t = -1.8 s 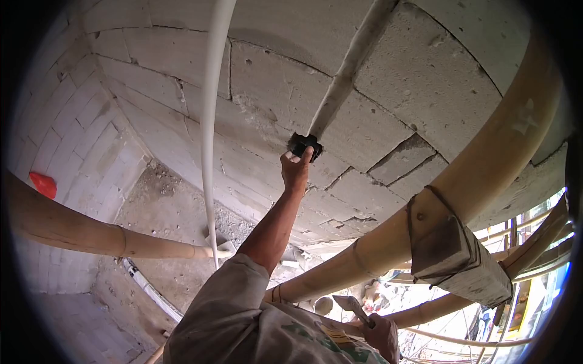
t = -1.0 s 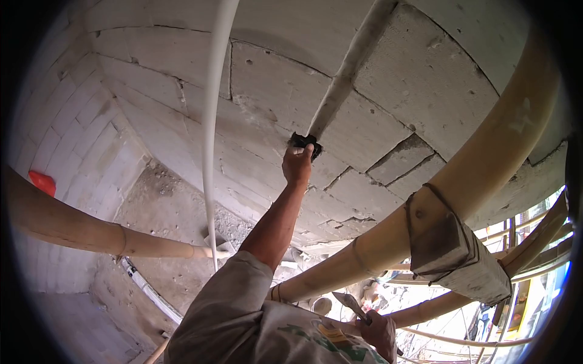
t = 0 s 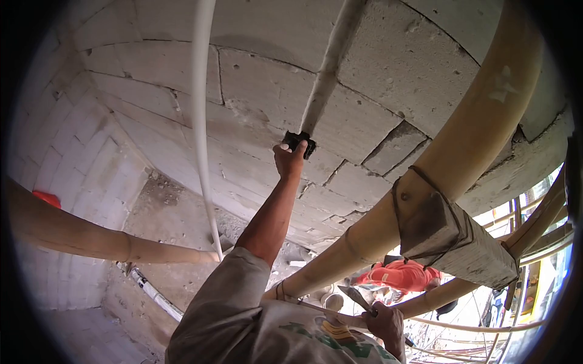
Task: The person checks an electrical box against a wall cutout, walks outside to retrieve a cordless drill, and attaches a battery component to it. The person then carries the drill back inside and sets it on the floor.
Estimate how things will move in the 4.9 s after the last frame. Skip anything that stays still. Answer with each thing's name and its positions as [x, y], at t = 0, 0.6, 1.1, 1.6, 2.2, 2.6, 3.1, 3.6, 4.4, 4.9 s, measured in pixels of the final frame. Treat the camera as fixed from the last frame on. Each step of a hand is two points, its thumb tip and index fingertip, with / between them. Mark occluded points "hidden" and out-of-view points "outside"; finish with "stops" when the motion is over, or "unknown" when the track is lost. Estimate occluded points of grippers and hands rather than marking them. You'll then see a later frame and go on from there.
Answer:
black electrical box: [300, 144] [298, 144] [298, 145] [241, 249] [226, 322] [209, 346] [212, 337] [213, 333] [205, 350] [212, 343]
metal hatchet: [362, 303] [361, 301] [363, 302] [381, 290] [380, 291] [395, 281] [390, 322] [358, 313] [321, 299] [338, 322]
left hand: [305, 143]/[284, 146] [306, 141]/[284, 145] [300, 144]/[277, 146] [236, 249]/[233, 243] [209, 321]/[223, 316] [202, 346]/[211, 351] [209, 338]/[212, 340] [210, 334]/[212, 336] [204, 351]/[204, 348] [210, 342]/[211, 340]
right hand: [364, 315]/[374, 315] [366, 314]/[375, 314] [368, 314]/[376, 316] [372, 321]/[377, 323] [359, 323]/[363, 319] [362, 319]/[368, 308] [362, 317]/[367, 306] [345, 322]/[351, 316] [291, 322]/[298, 315] [316, 314]/[324, 308]

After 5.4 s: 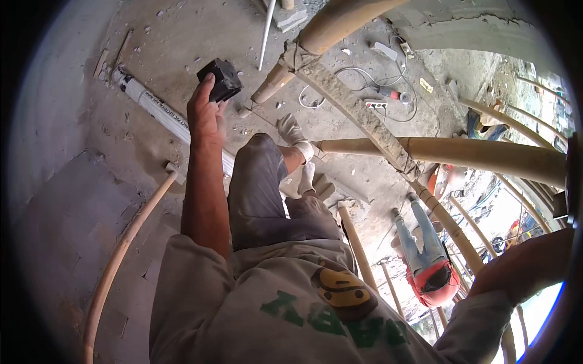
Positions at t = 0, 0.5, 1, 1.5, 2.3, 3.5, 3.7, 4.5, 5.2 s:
black electrical box: [220, 80] [207, 156] [253, 189] [223, 149] hidden hidden hidden hidden hidden
metal hatchet: [445, 165] [348, 165] [295, 166] [276, 131] [275, 98] [275, 98] hidden hidden hidden
left hand: [211, 70]/[213, 66] [197, 173]/[191, 157] [255, 187]/[254, 183] [227, 149]/[226, 149] [266, 121]/[263, 118] [397, 164]/[390, 165] [415, 140]/[412, 134] [448, 112]/[443, 109] [499, 80]/[496, 80]

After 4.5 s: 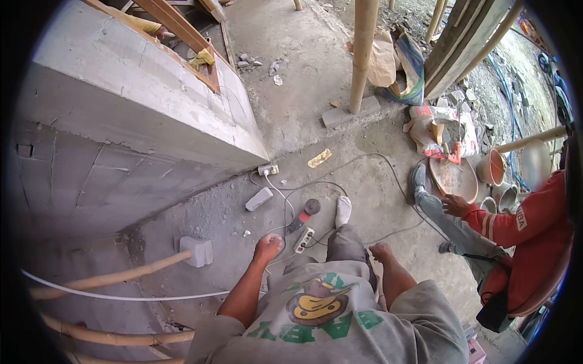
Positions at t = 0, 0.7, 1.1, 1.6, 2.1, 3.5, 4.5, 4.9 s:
left hand: [279, 237]/[279, 235] [292, 63]/[294, 68] outside/[257, 2] outside outside outside outside outside
right hand: [371, 245]/[373, 250] [333, 110]/[339, 115] [296, 31]/[301, 32] outside outside outside [479, 6]/[479, 6] [504, 13]/[504, 13]

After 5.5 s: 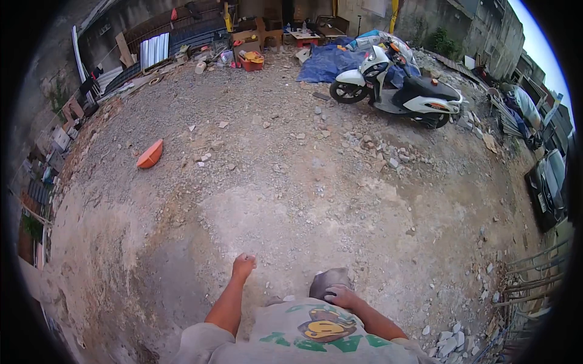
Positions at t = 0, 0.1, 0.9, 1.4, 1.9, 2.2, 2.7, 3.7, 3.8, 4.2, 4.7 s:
left hand: [254, 258]/[254, 259] [255, 227]/[256, 229] [275, 131]/[275, 133] [276, 83]/[277, 86] [256, 78]/[256, 80] [258, 56]/[259, 58] [264, 48]/[264, 49] [252, 35]/[253, 36] [252, 37]/[252, 38] [263, 34]/[262, 35] [256, 36]/[256, 37]
right hand: [329, 297]/[329, 290] [333, 276]/[335, 273] [337, 129]/[339, 131] [327, 105]/[331, 108] [286, 46]/[287, 48] [306, 69]/[308, 69] [297, 56]/[298, 58] [286, 39]/[288, 39] [283, 38]/[285, 39] [278, 31]/[279, 32] [269, 31]/[270, 33]

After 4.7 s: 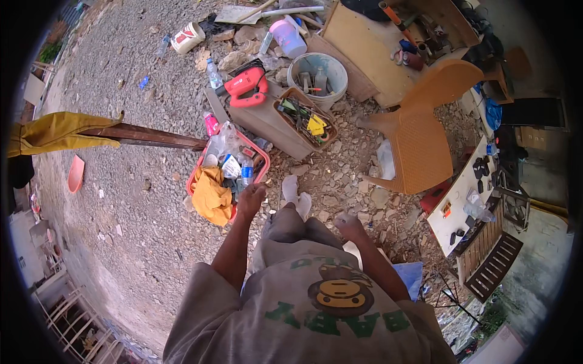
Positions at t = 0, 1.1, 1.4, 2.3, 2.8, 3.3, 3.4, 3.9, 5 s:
left hand: [262, 187]/[262, 189] [238, 179]/[240, 182] [235, 178]/[238, 180] [252, 166]/[253, 168] [252, 170]/[251, 172] [249, 202]/[236, 198] [245, 202]/[232, 199] [235, 196]/[239, 199] [264, 219]/[260, 221]
right hand: [338, 221]/[339, 221] [339, 184]/[345, 187] [330, 171]/[334, 171] [342, 185]/[345, 186] [342, 191]/[348, 192] [306, 191]/[308, 179] [277, 202]/[274, 183] [317, 189]/[322, 189] [348, 198]/[352, 198]

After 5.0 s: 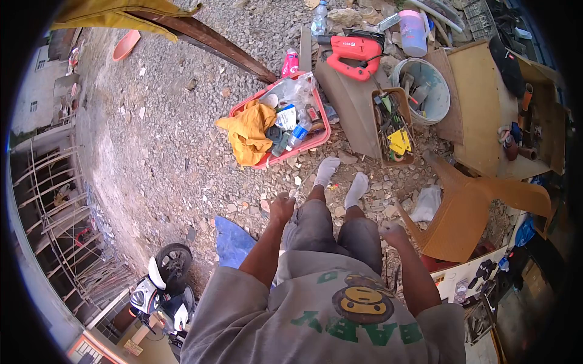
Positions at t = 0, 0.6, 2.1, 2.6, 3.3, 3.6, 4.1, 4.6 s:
teal cordless drill: [277, 141] [277, 141] [315, 195] [313, 208] [336, 225] [335, 221] [333, 220] [328, 214]
left hand: [292, 197]/[286, 195] [285, 151]/[275, 150] [309, 216]/[307, 199] [310, 232]/[314, 202] [326, 251]/[337, 225] [331, 246]/[342, 216] [328, 245]/[335, 222] [329, 230]/[336, 209]
right hand: [380, 229]/[383, 230] [353, 230]/[360, 233] [359, 142]/[354, 141] [365, 165]/[352, 166] [393, 213]/[379, 209] [391, 211]/[373, 205] [379, 214]/[375, 208] [418, 223]/[414, 221]

